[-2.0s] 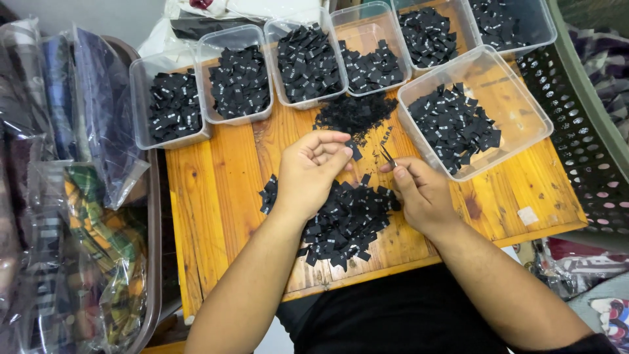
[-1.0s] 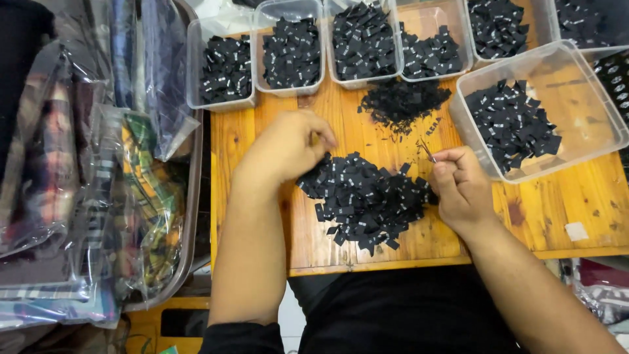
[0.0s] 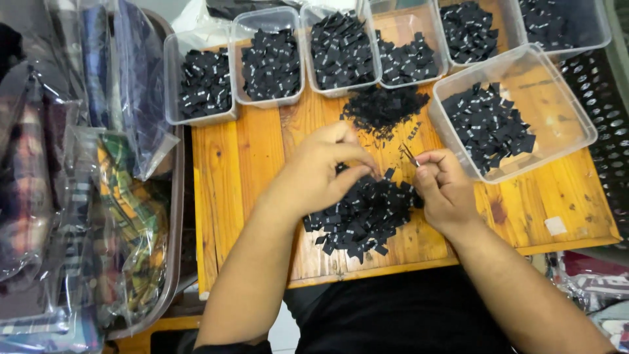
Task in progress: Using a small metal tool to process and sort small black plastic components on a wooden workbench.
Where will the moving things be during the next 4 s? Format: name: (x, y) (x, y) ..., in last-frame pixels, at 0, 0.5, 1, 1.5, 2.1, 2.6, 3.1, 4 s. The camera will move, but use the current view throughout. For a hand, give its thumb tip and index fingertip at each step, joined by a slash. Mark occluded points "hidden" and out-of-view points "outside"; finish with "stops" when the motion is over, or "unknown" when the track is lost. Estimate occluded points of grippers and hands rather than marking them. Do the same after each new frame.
small black label: hidden (392, 173) (394, 155) stops
left hand: (372, 168)/(375, 167) (392, 169)/(391, 158) (392, 165)/(395, 145) (392, 160)/(393, 148) (394, 156)/(395, 151) (396, 160)/(398, 158) stops

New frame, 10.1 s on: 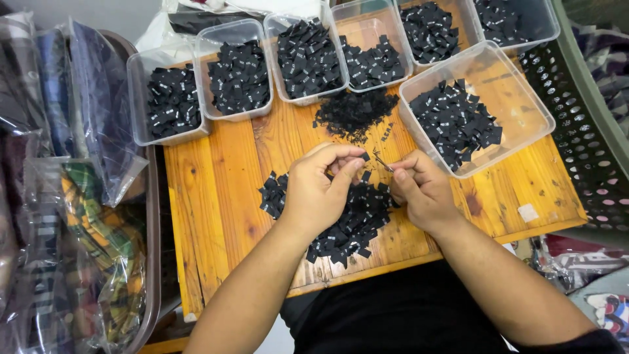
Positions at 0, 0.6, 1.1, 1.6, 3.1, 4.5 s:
left hand: (362, 161)/(364, 152) (366, 169)/(367, 168) (366, 171)/(366, 172) (363, 171)/(365, 171) (359, 159)/(360, 148) (367, 162)/(369, 158)

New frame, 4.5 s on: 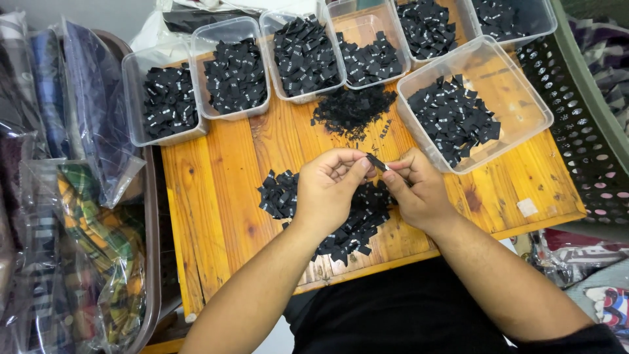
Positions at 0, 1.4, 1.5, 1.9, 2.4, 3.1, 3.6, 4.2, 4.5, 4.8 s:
small metal thread snips: (378, 163) (381, 159) (383, 156) (400, 175) (402, 167) (406, 156) (402, 164) (404, 154) stops
small black label: (370, 157) (369, 156) (366, 154) (401, 147) hidden hidden hidden hidden hidden hidden
left hand: (365, 160)/(367, 155) (365, 159)/(367, 155) (362, 158)/(365, 152) (393, 150)/(399, 140) (450, 106)/(484, 102) (368, 184)/(367, 177) (363, 167)/(372, 149) (360, 138)/(366, 130) (354, 174)/(359, 169) (355, 185)/(350, 183)
right hand: (389, 171)/(388, 169) (395, 167)/(389, 167) (396, 164)/(390, 162) (381, 166)/(386, 160) (394, 164)/(394, 134) (424, 165)/(409, 158) (392, 161)/(388, 149) (390, 155)/(390, 152) stops

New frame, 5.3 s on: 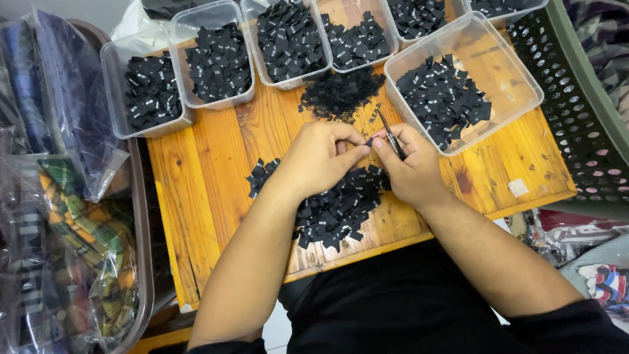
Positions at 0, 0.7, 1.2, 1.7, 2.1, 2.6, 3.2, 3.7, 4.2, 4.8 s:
small metal thread snips: (391, 137) (389, 137) (389, 136) (386, 144) (397, 141) (385, 130) (376, 135) stops
small black label: (369, 143) (366, 144) (368, 137) (357, 124) (372, 142) (368, 129) (366, 126) (370, 128) stops
left hand: (366, 155)/(369, 150) (358, 146)/(359, 140) (359, 144)/(365, 121) (351, 131)/(357, 112) (366, 150)/(373, 137) (363, 135)/(367, 126) stops
right hand: (380, 137)/(376, 132) (381, 138)/(377, 136) (380, 134)/(375, 134) (372, 142)/(367, 137) (381, 142)/(377, 134) (393, 141)/(377, 140) (387, 146)/(369, 147) (385, 146)/(373, 160) stops

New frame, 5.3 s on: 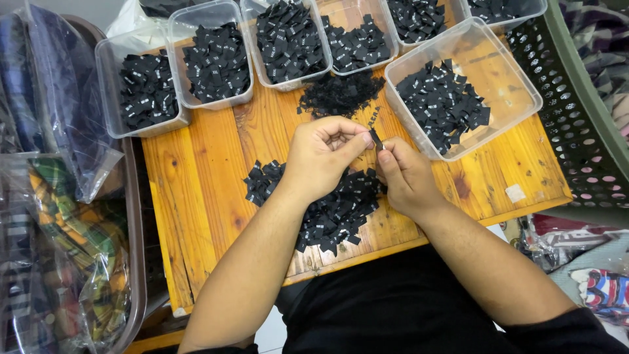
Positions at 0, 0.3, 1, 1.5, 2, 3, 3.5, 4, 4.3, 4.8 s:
small black label: (371, 133) (371, 132) (370, 136) (357, 131) (359, 128) (360, 125) (367, 128) stops
left hand: (368, 135)/(369, 131) (366, 136)/(369, 132) (366, 143)/(369, 139) (357, 134)/(362, 131) (360, 130)/(361, 119) (356, 124)/(352, 112) (361, 129)/(347, 112) (364, 132)/(347, 118) stops
right hand: (385, 147)/(376, 167) (384, 148)/(375, 167) (382, 149)/(375, 167) (375, 140)/(368, 158) (389, 133)/(375, 149) (388, 139)/(374, 152) (382, 147)/(372, 162) stops

